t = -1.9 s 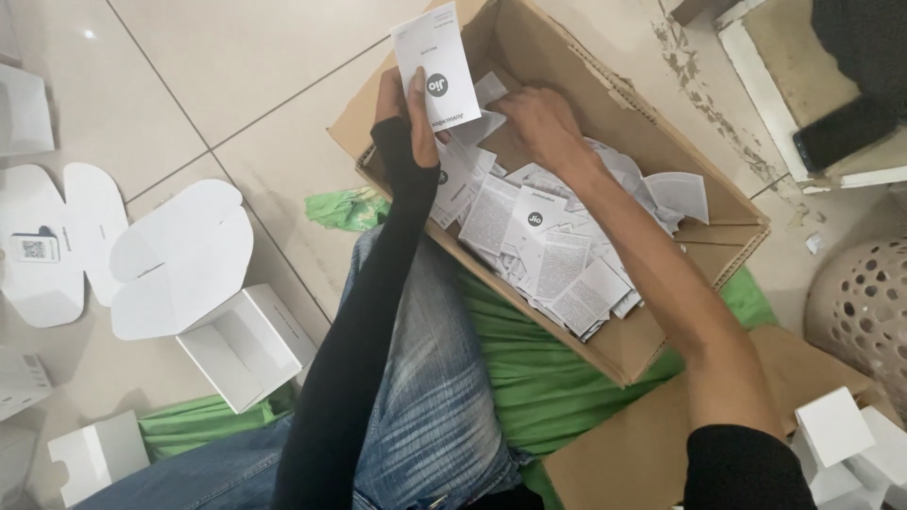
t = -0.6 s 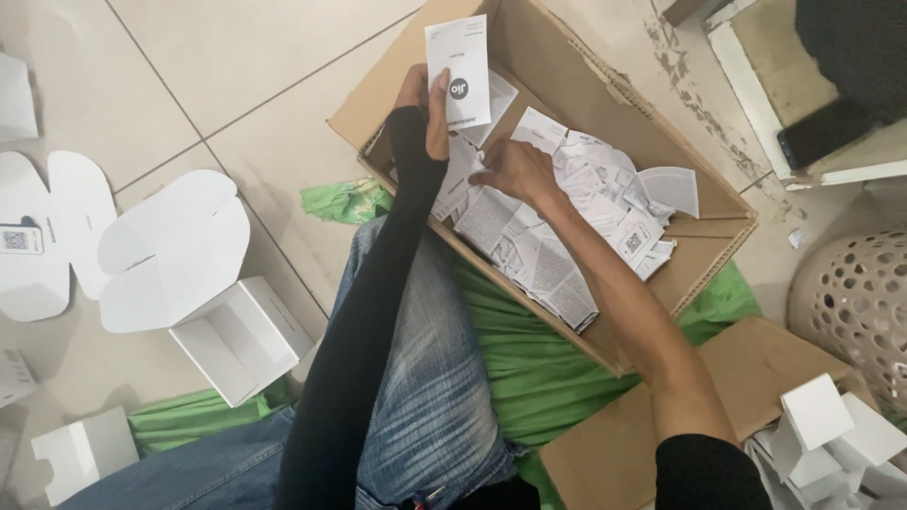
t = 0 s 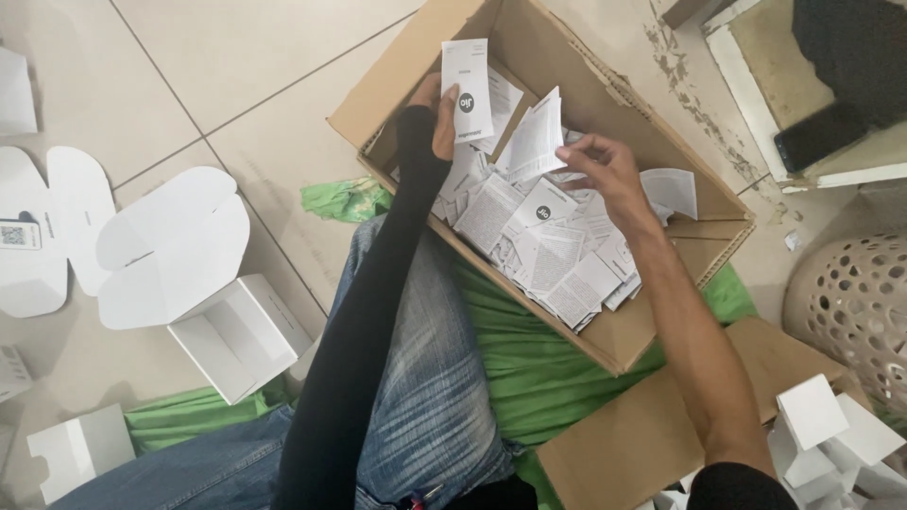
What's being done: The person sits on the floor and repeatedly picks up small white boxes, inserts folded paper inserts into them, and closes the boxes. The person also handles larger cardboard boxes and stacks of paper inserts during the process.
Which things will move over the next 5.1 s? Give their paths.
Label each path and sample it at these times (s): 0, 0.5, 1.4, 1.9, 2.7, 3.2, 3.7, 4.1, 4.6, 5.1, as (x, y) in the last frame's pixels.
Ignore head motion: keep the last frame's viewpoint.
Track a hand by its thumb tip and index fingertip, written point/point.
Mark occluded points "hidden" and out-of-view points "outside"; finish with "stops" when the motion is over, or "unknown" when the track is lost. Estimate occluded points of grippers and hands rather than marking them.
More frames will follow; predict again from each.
stack of white Jio leaflets: (466, 89) (491, 118) (453, 76) (454, 75) (449, 82) (475, 124) (478, 92) (480, 93) (460, 91) (463, 91)
left hand: (449, 86)/(456, 77) (469, 105)/(474, 99) (438, 84)/(444, 65) (433, 79)/(440, 59) (434, 83)/(441, 67) (466, 102)/(465, 107) (470, 91)/(469, 82) (456, 78)/(451, 72) (462, 83)/(451, 64) (443, 74)/(448, 59)
right hand: (566, 151)/(566, 158) (584, 148)/(590, 153) (522, 147)/(531, 114) (495, 216)/(484, 199) (478, 191)/(481, 155) (504, 143)/(504, 136) (511, 169)/(511, 157) (505, 188)/(496, 144) (548, 210)/(534, 178) (514, 206)/(489, 190)

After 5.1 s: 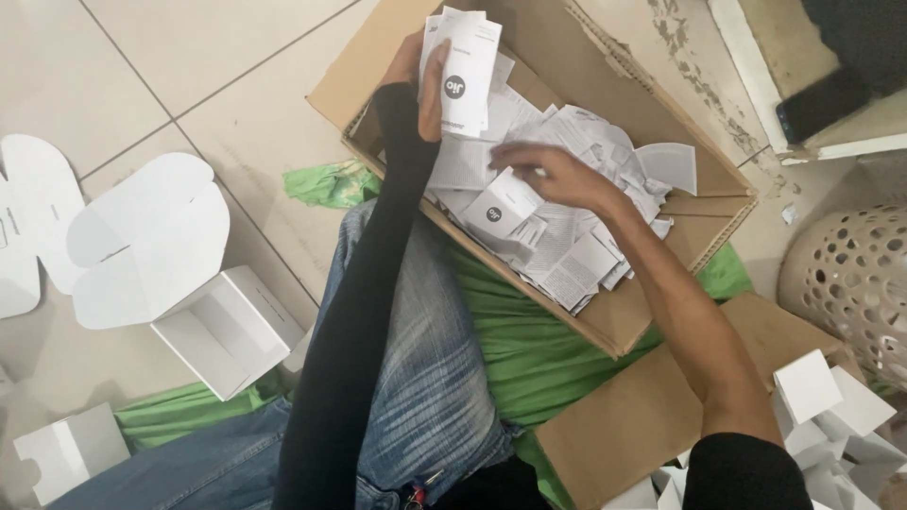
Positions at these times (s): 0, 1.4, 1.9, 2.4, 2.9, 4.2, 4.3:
stack of white Jio leaflets: (462, 74) (381, 231) (172, 414) outside outside hidden hidden
small white product box: (224, 331) (224, 331) (235, 354) (233, 334) stops
notched white cardboard insert: (72, 449) (72, 449) (72, 449) (72, 449) (56, 480) outside outside
left hand: (436, 50)/(442, 31) (402, 188)/(410, 168) (231, 358)/(212, 337) (59, 480)/(2, 474) outside outside outside
right hand: (512, 192)/(485, 175) (429, 209)/(429, 191) (262, 340)/(236, 297) (114, 443)/(71, 421) (11, 495)/(2, 489) outside outside

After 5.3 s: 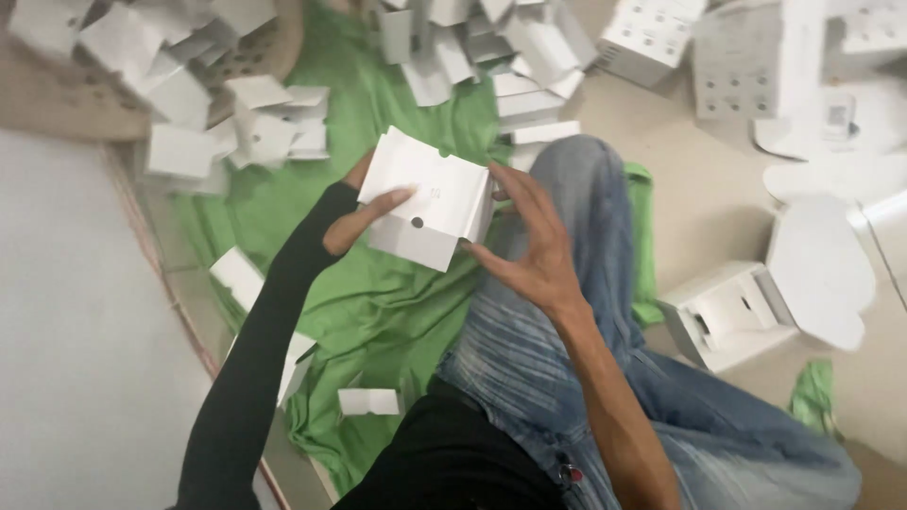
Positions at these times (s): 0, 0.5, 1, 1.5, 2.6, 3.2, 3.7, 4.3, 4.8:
small white product box: (727, 315) (727, 315) (727, 315) (730, 334) (770, 357) (742, 330) (749, 327) (768, 313) (838, 348)
white cardboard insert with round hole: (425, 198) (794, 353) (776, 348) (737, 337) hidden hidden hidden hidden hidden
left hand: (405, 196)/(393, 141) (756, 339)/(827, 275) (756, 337)/(826, 304) (820, 269)/(793, 240) (771, 340)/(799, 284) (735, 339)/(751, 277) (702, 333)/(714, 283) (721, 348)/(748, 282) (844, 346)/(883, 304)
right hand: (469, 250)/(493, 163) (807, 409)/(904, 366) (788, 393)/(869, 366) (857, 351)/(891, 371) (794, 396)/(867, 375) (778, 366)/(837, 352) (758, 381)/(792, 367) (745, 372)/(794, 361) (845, 383)/(906, 377)

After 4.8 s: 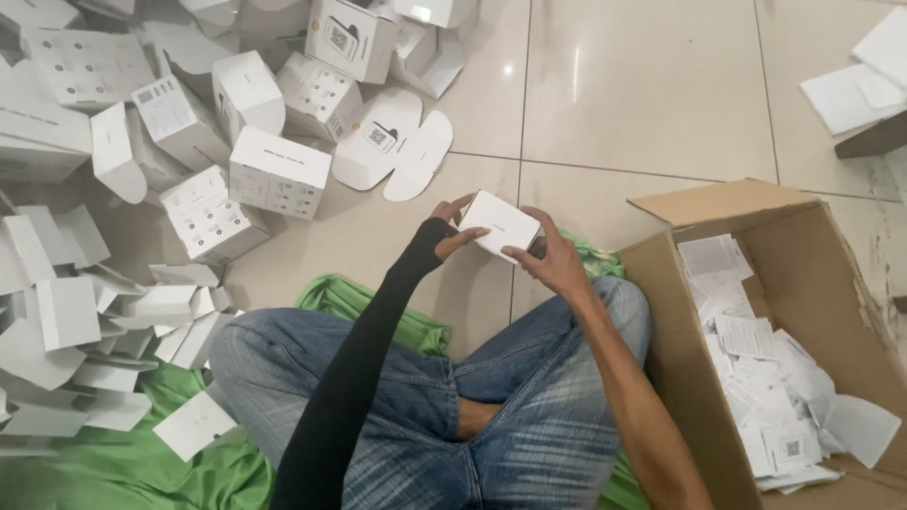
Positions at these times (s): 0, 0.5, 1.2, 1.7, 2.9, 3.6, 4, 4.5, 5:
small white product box: (499, 228) (524, 142) hidden hidden hidden hidden hidden hidden hidden
small white product box: (279, 173) (279, 173) (233, 161) (364, 204) (483, 271) stops
left hand: (482, 235)/(471, 193) (504, 243)/(495, 199) (198, 191)/(163, 171) (370, 264)/(329, 184) (469, 145)/(461, 106) (554, 222)/(547, 173) (772, 312)/(814, 262) (666, 282)/(691, 269) (738, 257)/(766, 225)
right hand: (504, 252)/(524, 210) (515, 258)/(517, 226) (276, 181)/(291, 125) (417, 235)/(409, 171) (507, 305)/(516, 264) (781, 366)/(786, 341) (797, 323)/(788, 309) (791, 327)/(792, 315) (786, 302)/(778, 285)

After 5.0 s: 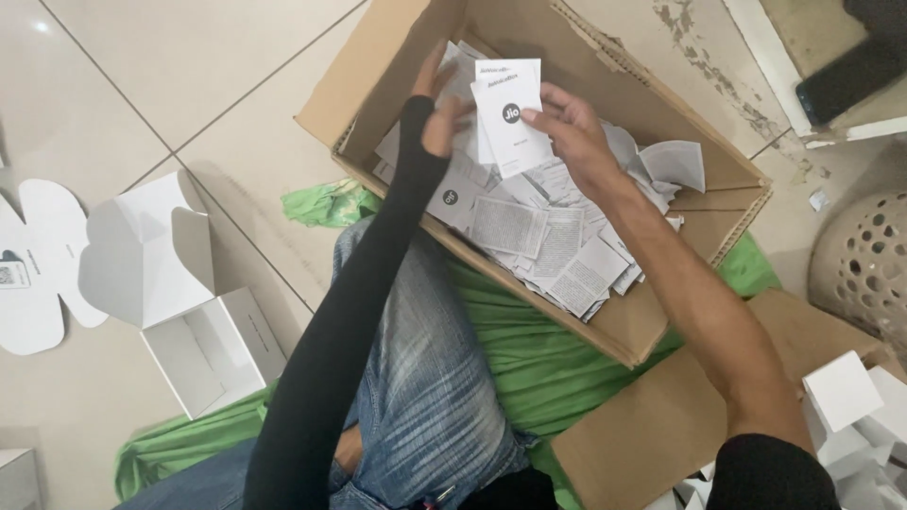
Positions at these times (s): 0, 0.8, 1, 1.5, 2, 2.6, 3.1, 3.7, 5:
small white product box: (214, 350) (214, 350) (214, 350) (252, 380) (247, 375) (276, 329) stops
stack of white Jio leaflets: (510, 116) (398, 201) (332, 288) (280, 344) (216, 430) (173, 494) (173, 494) hidden hidden
notched white cardboard insert: hidden hidden hidden hidden hidden outside outside (156, 489) outside
left hand: (453, 102)/(447, 44) (365, 201)/(370, 172) (318, 285)/(313, 262) (272, 345)/(246, 325) (205, 418)/(154, 421) outside outside (134, 502)/(127, 475) outside
right hand: (527, 114)/(517, 92) (437, 200)/(436, 192) (336, 281)/(328, 261) (275, 370)/(233, 333) (170, 455)/(122, 450) outside outside (238, 415)/(200, 402) outside

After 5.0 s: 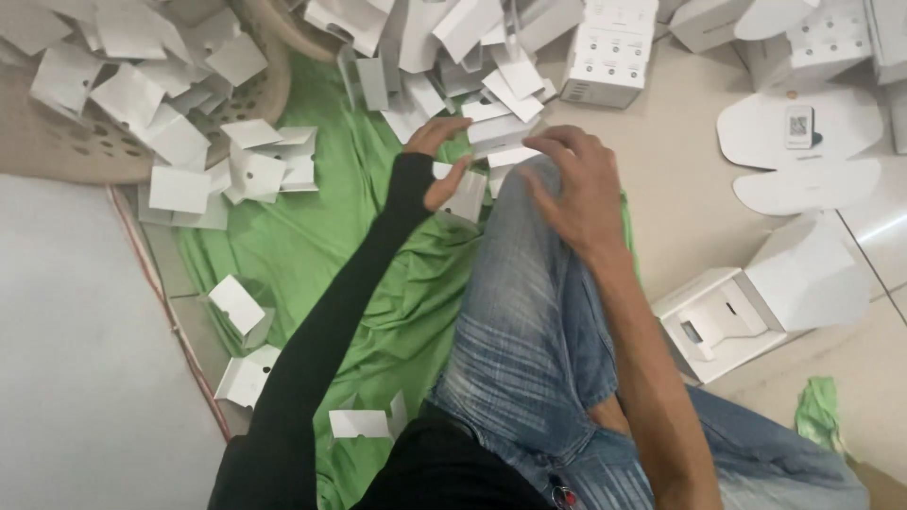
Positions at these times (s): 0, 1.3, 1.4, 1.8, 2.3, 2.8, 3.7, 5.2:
white cardboard insert with round hole: (462, 194) (765, 352) (756, 349) (721, 334) (767, 339) hidden hidden hidden
small white product box: (716, 323) (716, 323) (716, 323) (700, 331) (770, 327) (748, 336) (704, 309) (713, 314)
left hand: (467, 162)/(467, 122) (730, 328)/(778, 292) (723, 328)/(770, 296) (728, 304)/(748, 241) (792, 310)/(826, 268) (750, 331)/(790, 276) (658, 337)/(676, 300) (692, 332)/(696, 287)
right hand: (525, 176)/(528, 141) (777, 399)/(833, 360) (764, 396)/(819, 359) (778, 348)/(864, 346) (816, 352)/(874, 337) (774, 360)/(838, 344) (694, 370)/(723, 359) (705, 371)/(737, 360)

